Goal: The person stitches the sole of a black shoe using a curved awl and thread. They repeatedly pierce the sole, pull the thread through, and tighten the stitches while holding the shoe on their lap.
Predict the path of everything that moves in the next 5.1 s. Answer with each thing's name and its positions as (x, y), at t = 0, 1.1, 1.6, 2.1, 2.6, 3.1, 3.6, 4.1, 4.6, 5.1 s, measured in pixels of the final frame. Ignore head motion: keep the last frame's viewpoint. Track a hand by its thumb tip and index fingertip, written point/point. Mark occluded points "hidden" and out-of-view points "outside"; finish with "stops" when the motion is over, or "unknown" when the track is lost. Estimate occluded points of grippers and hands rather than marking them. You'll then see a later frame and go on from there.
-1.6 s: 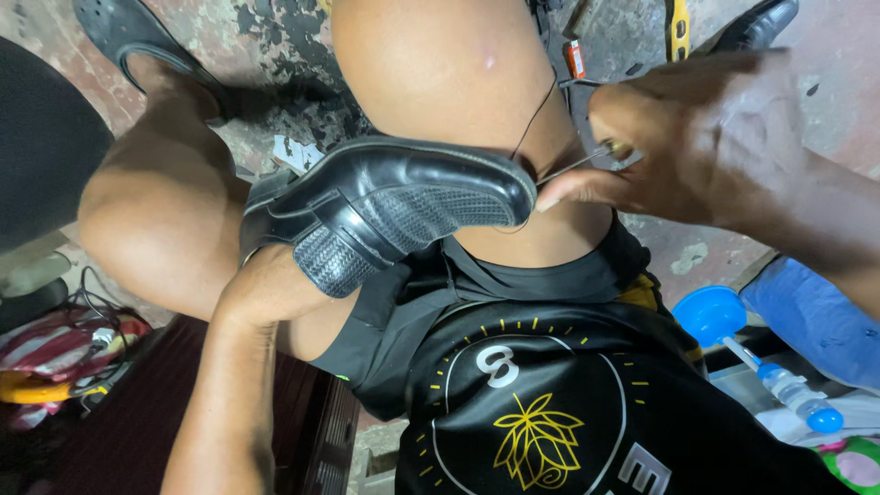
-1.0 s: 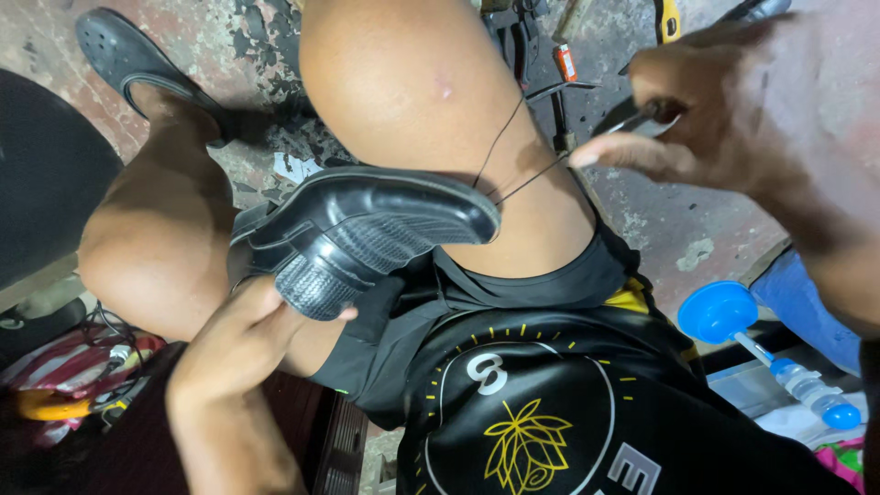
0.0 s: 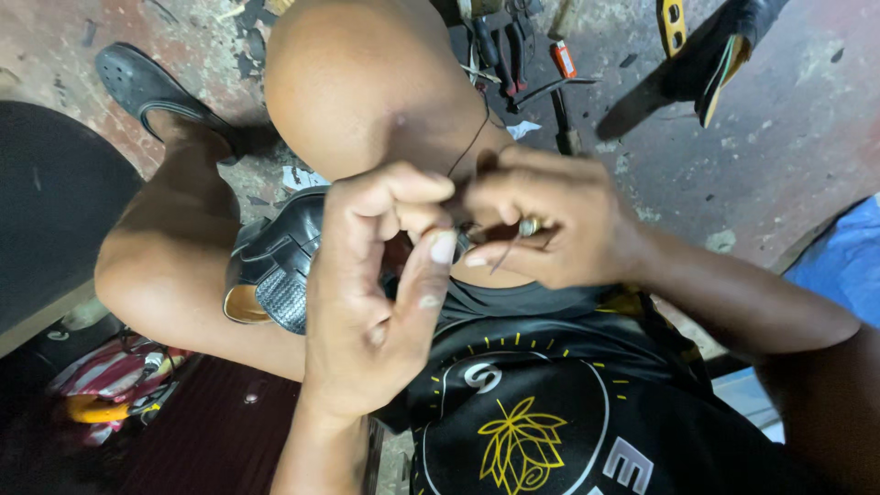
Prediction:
black leather loafer: (291, 258) (360, 245) (342, 244) (330, 247) (329, 244) (324, 244) (318, 252) (317, 256) (311, 261) (372, 228)
wooden-handled stitching awl: (528, 227) hidden hidden (574, 161) (530, 183) hidden hidden hidden (531, 237) (541, 212)
black thread: (470, 148) hidden hidden (498, 247) (502, 256) (497, 223) (499, 214) (492, 207) (490, 239) (398, 268)
left hand: (444, 240)/(428, 195) (580, 238)/(580, 106) (560, 259)/(543, 126) (510, 279)/(472, 157) (514, 265)/(445, 160) (509, 260)/(446, 150) (509, 252)/(469, 150) (515, 250)/(458, 140) (502, 257)/(463, 155) (387, 320)/(348, 293)
right hand: (479, 264)/(478, 209) (593, 96)/(588, 45) (665, 96)/(660, 33) (528, 186)/(526, 177) (487, 214)/(484, 196) (812, 1)/outside outside (680, 110)/(663, 81) (522, 263)/(499, 209) (490, 256)/(476, 176)

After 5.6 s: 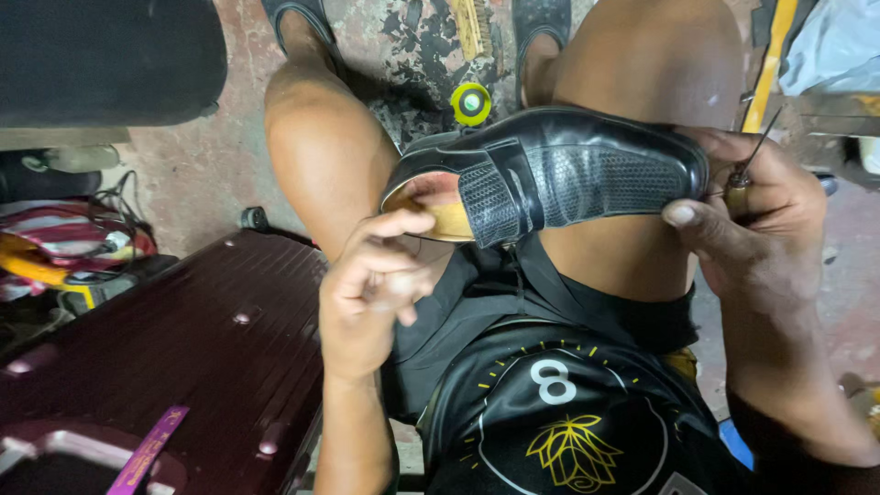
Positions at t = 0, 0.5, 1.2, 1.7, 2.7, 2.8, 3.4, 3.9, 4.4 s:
black leather loafer: (543, 172) (490, 186) (527, 178) (516, 180) (462, 193) (450, 196) (472, 194) (476, 194) (486, 177)
wooden-handled stitching awl: (738, 182) (668, 206) (715, 185) (696, 193) (656, 238) (641, 247) (581, 231) (595, 199) (688, 203)
black thread: (403, 244) (333, 240) (333, 237) (320, 242) hidden hidden (339, 221) (327, 235) (357, 234)
left hand: (414, 271)/(417, 270) (277, 244)/(262, 274) (432, 247)/(438, 221) (418, 230)/(418, 215) (390, 237)/(386, 215) (395, 246)/(389, 223) (358, 253)/(338, 253) (344, 253)/(313, 283) (541, 247)/(520, 164)
right hand: (678, 216)/(691, 150) (593, 230)/(612, 163) (650, 224)/(668, 163) (629, 229)/(647, 164) (592, 271)/(638, 156) (593, 287)/(628, 171) (518, 247)/(556, 163) (532, 224)/(565, 166) (641, 201)/(644, 205)

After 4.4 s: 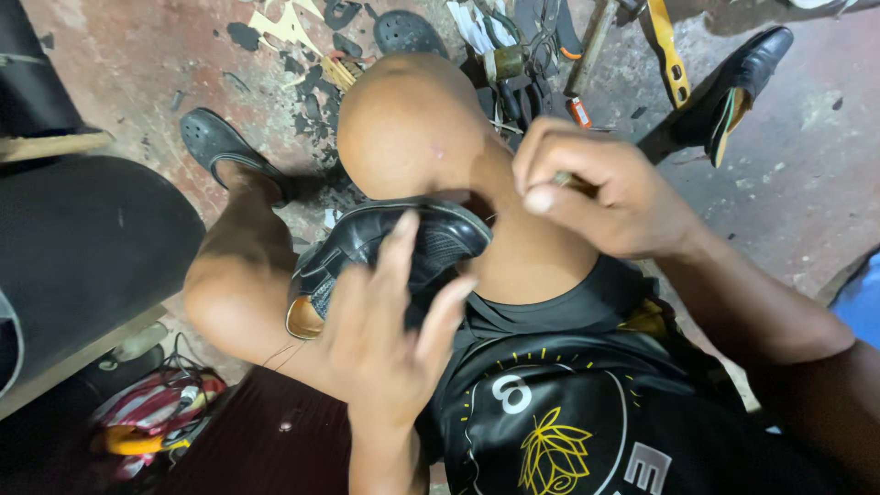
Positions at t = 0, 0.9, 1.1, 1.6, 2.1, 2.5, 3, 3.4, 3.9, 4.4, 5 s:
black leather loafer: (378, 247) (365, 251) (395, 253) (406, 245) (429, 260) (446, 268) (398, 340) (380, 311) (368, 282) (373, 300) (370, 303)
wooden-handled stitching awl: (564, 179) (505, 203) (516, 177) (480, 205) (432, 241) (415, 270) (431, 272) (429, 246) (455, 266) (480, 285) (423, 299)
black thread: (282, 355) (282, 355) (299, 345) (294, 350) (294, 350) (294, 350) (289, 365) (297, 343) (317, 322) (310, 331) (310, 331)
left hand: (461, 276)/(398, 224) (450, 275)/(411, 224) (270, 340)/(277, 312) (407, 288)/(387, 257) (386, 248)/(409, 213) (430, 241)/(446, 224) (396, 312)/(351, 246) (410, 332)/(357, 227) (399, 282)/(361, 250) (406, 295)/(370, 263) (413, 292)/(368, 267)
right hand: (520, 200)/(532, 197) (428, 238)/(486, 214) (438, 191)/(490, 179) (507, 152)/(503, 153) (387, 273)/(407, 258) (390, 317)/(395, 278) (410, 330)/(413, 300) (395, 298)/(402, 272) (590, 59)/(564, 49) (442, 289)/(404, 280) (453, 298)/(402, 290)

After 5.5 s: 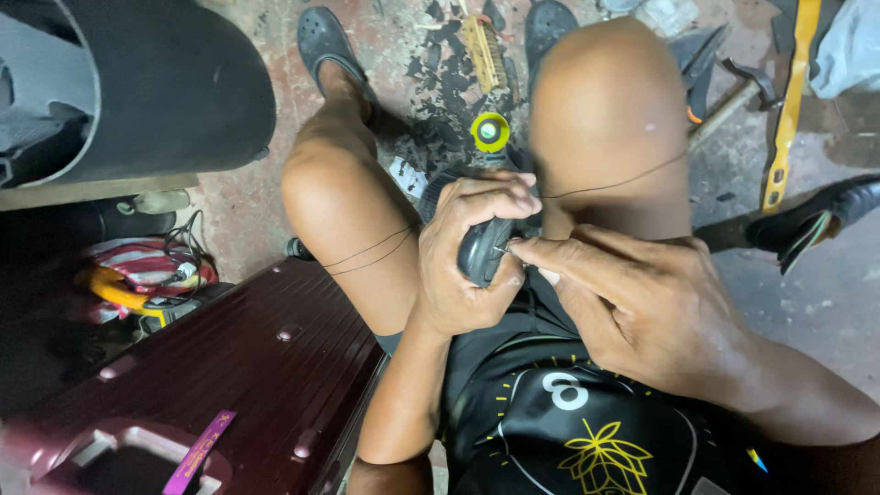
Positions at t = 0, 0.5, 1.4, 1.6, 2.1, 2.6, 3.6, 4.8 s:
black leather loafer: (481, 237) (485, 224) (476, 228) (468, 229) (504, 250) (487, 240) (502, 245) (508, 232)
wooden-handled stitching awl: (517, 247) hidden hidden hidden hidden (642, 264) (665, 285) (677, 269)
left hand: (513, 252)/(520, 205) (541, 255)/(555, 203) (610, 343)/(621, 249) (614, 339)/(621, 247) (453, 250)/(418, 244) (430, 305)/(449, 277) (460, 329)/(499, 273) (470, 317)/(524, 253)
right hand: (555, 276)/(526, 243) (582, 269)/(555, 246) (664, 316)/(628, 280) (663, 317)/(626, 285) (691, 347)/(644, 306) (709, 290)/(669, 258) (757, 315)/(687, 269) (707, 286)/(703, 270)

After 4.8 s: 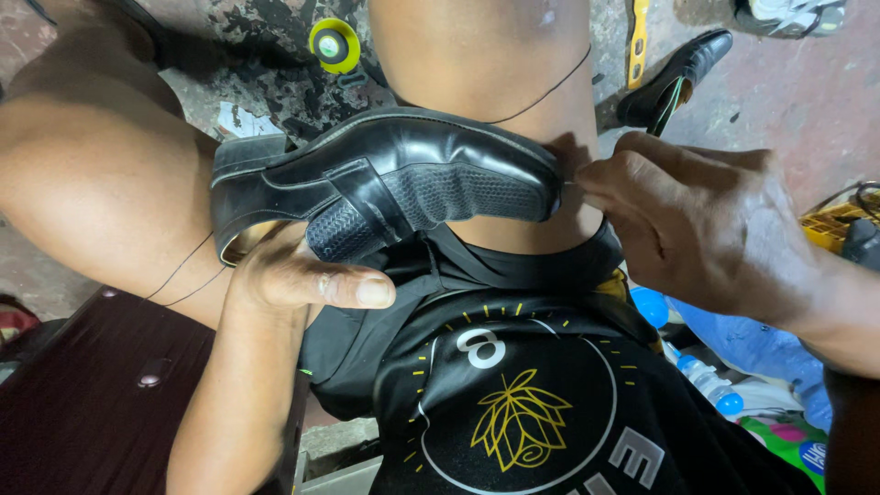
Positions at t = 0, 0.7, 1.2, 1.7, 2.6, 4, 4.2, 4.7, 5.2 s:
black leather loafer: (385, 182) (382, 177) (378, 178) (369, 182) (374, 179) (520, 70) (520, 78) (492, 92) (438, 126)
wooden-handled stitching awl: (572, 183) (563, 181) (566, 175) (558, 183) (567, 175) (719, 98) (724, 101) (702, 105) (649, 133)
black thread: (547, 94) (547, 94) (547, 94) (547, 94) (547, 94) (108, 408) (135, 360) (152, 332) (183, 294)
left hand: (367, 299)/(411, 199) (355, 285)/(397, 189) (371, 290)/(394, 164) (362, 266)/(382, 176) (363, 220)/(383, 177) (194, 183)/(135, 160) (406, 219)/(371, 188) (402, 239)/(399, 226) (362, 196)/(366, 177)
right hand: (602, 194)/(597, 180) (604, 195)/(596, 184) (565, 184)/(586, 162) (557, 194)/(579, 177) (566, 182)/(583, 167) (694, 96)/(708, 93) (698, 99)/(713, 94) (672, 112)/(689, 98) (619, 136)/(638, 122)

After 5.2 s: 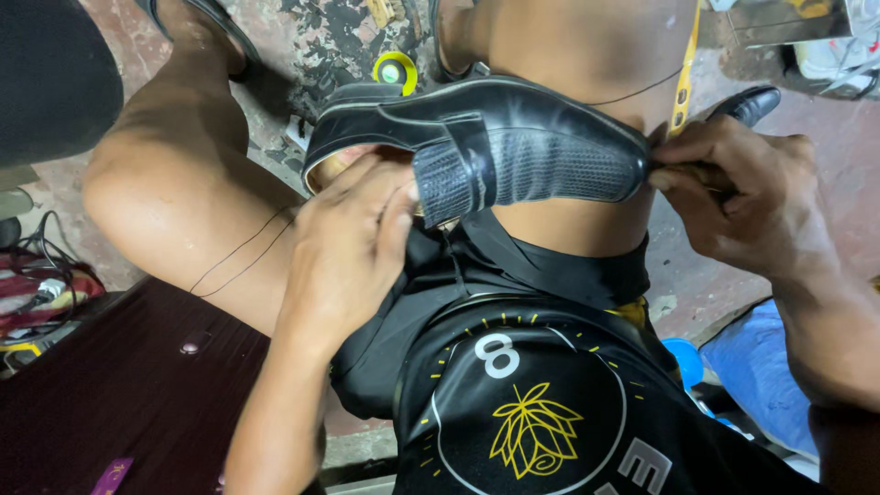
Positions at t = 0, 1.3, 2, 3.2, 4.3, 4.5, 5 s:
black leather loafer: (478, 146) (456, 184) (447, 197) (440, 201) (440, 201) (436, 199) (420, 208)
wooden-handled stitching awl: (681, 170) (634, 195) (631, 207) (634, 221) (628, 235) (629, 239) (611, 229)
black thread: (245, 254) (246, 243) (240, 248) (234, 258) (224, 264) (590, 142) (224, 251)
left hand: (403, 200)/(409, 184) (412, 211)/(436, 199) (400, 224)/(424, 213) (388, 231)/(410, 223) (379, 245)/(399, 240) stops
right hand: (651, 172)/(670, 159) (639, 219)/(654, 193) (637, 225)/(651, 202) (638, 235)/(652, 211) (627, 236)/(647, 221) (631, 246)/(655, 231) (620, 239)/(630, 215)

